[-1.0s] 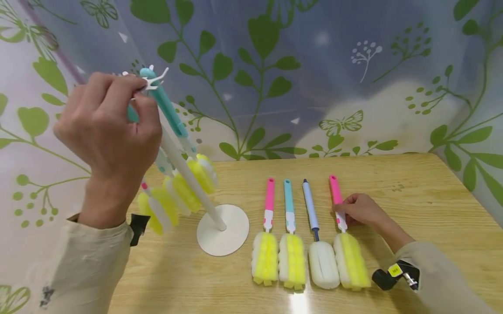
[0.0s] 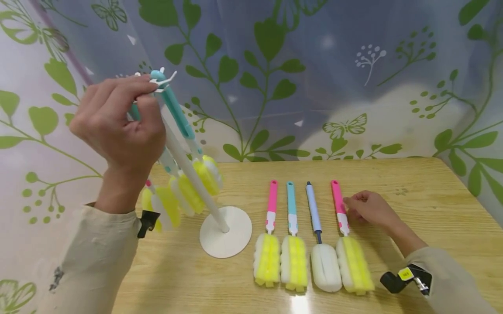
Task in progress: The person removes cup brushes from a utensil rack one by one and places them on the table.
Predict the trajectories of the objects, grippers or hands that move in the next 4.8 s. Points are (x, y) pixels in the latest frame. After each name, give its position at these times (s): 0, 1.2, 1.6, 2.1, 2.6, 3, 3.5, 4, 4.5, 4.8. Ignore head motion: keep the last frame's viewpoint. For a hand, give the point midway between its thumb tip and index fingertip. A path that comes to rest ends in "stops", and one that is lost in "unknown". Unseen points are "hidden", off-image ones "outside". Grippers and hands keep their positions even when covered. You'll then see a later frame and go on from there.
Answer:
teal-handled yellow sponge brush: (191, 140) (191, 140) (191, 140) (191, 140) (185, 148) (191, 144) (246, 138) (323, 133) (379, 155) (383, 197)
white utensil rack with hooks: (189, 172) (179, 173) stops
left hand: (151, 92) (120, 99) (125, 108) stops
right hand: (342, 199) (295, 176) (256, 162) (201, 146) (190, 148) (198, 144) (248, 133) (323, 128) (373, 144) (375, 174)

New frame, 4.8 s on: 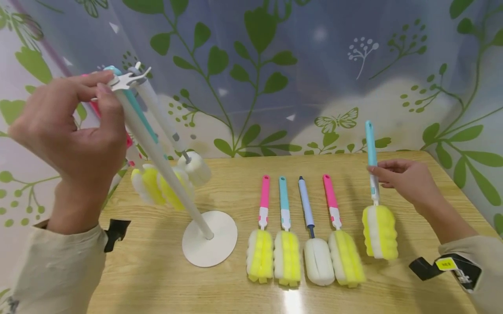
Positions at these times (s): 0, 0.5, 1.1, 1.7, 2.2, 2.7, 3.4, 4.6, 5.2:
teal-handled yellow sponge brush: (375, 192) (369, 219) (366, 225) stops
white-handled white sponge brush: (175, 134) (175, 134) (175, 134) (175, 134) (175, 134) (175, 134) (175, 134) (175, 134) (194, 153)
left hand: (107, 102) (106, 102) (106, 102) (106, 102) (108, 101) (111, 100) (106, 98) (130, 95) (130, 85)
right hand: (367, 168) (357, 192) (353, 204) (349, 206) (351, 204) (354, 184) (326, 172) (258, 159) (203, 149)

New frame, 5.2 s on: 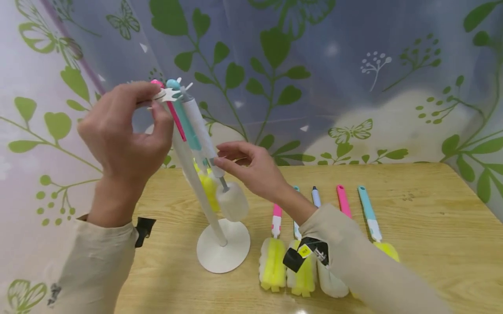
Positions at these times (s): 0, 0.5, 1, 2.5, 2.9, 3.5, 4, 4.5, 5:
white-handled white sponge brush: (214, 160) (215, 158) (242, 150) (419, 221) (411, 231) (408, 236) (409, 237) (402, 231) (402, 231)
left hand: (161, 100) (165, 102) (159, 101) (154, 104) (152, 105) (152, 105) (156, 104) (171, 100) (170, 98)
right hand: (221, 157) (216, 157) (243, 152) (404, 201) (398, 213) (391, 220) (390, 220) (393, 204) (355, 183)

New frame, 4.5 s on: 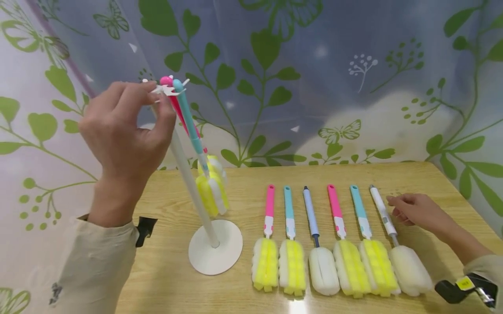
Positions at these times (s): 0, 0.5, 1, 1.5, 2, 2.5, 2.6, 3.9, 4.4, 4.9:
teal-handled yellow sponge brush: (199, 151) (199, 151) (199, 151) (199, 151) (204, 151) (207, 148) (207, 147) (364, 143) (446, 164) (452, 210)
right hand: (381, 202) (345, 182) (290, 166) (234, 156) (208, 150) (208, 150) (208, 149) (358, 138) (441, 150) (442, 183)

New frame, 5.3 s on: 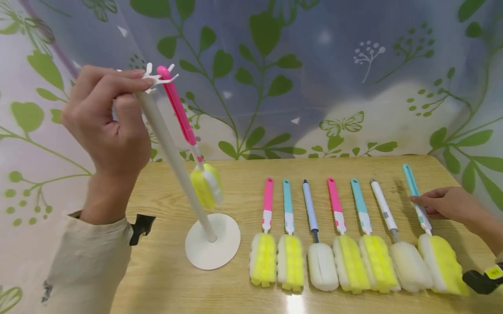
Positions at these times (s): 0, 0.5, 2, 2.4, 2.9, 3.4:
teal-handled yellow sponge brush: (426, 225) hidden (418, 234) stops
pink-handled yellow sponge brush: (193, 145) (193, 145) (193, 145) (195, 149) (195, 148) (229, 131)

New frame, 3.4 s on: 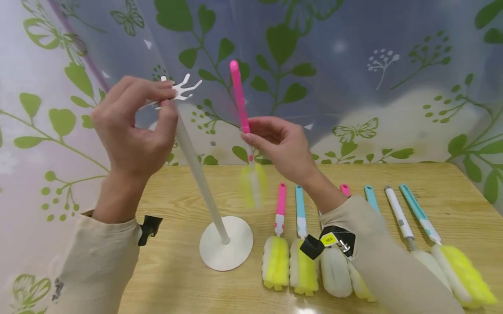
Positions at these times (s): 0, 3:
pink-handled yellow sponge brush: (247, 136) (465, 238)
right hand: (248, 133) (450, 197)

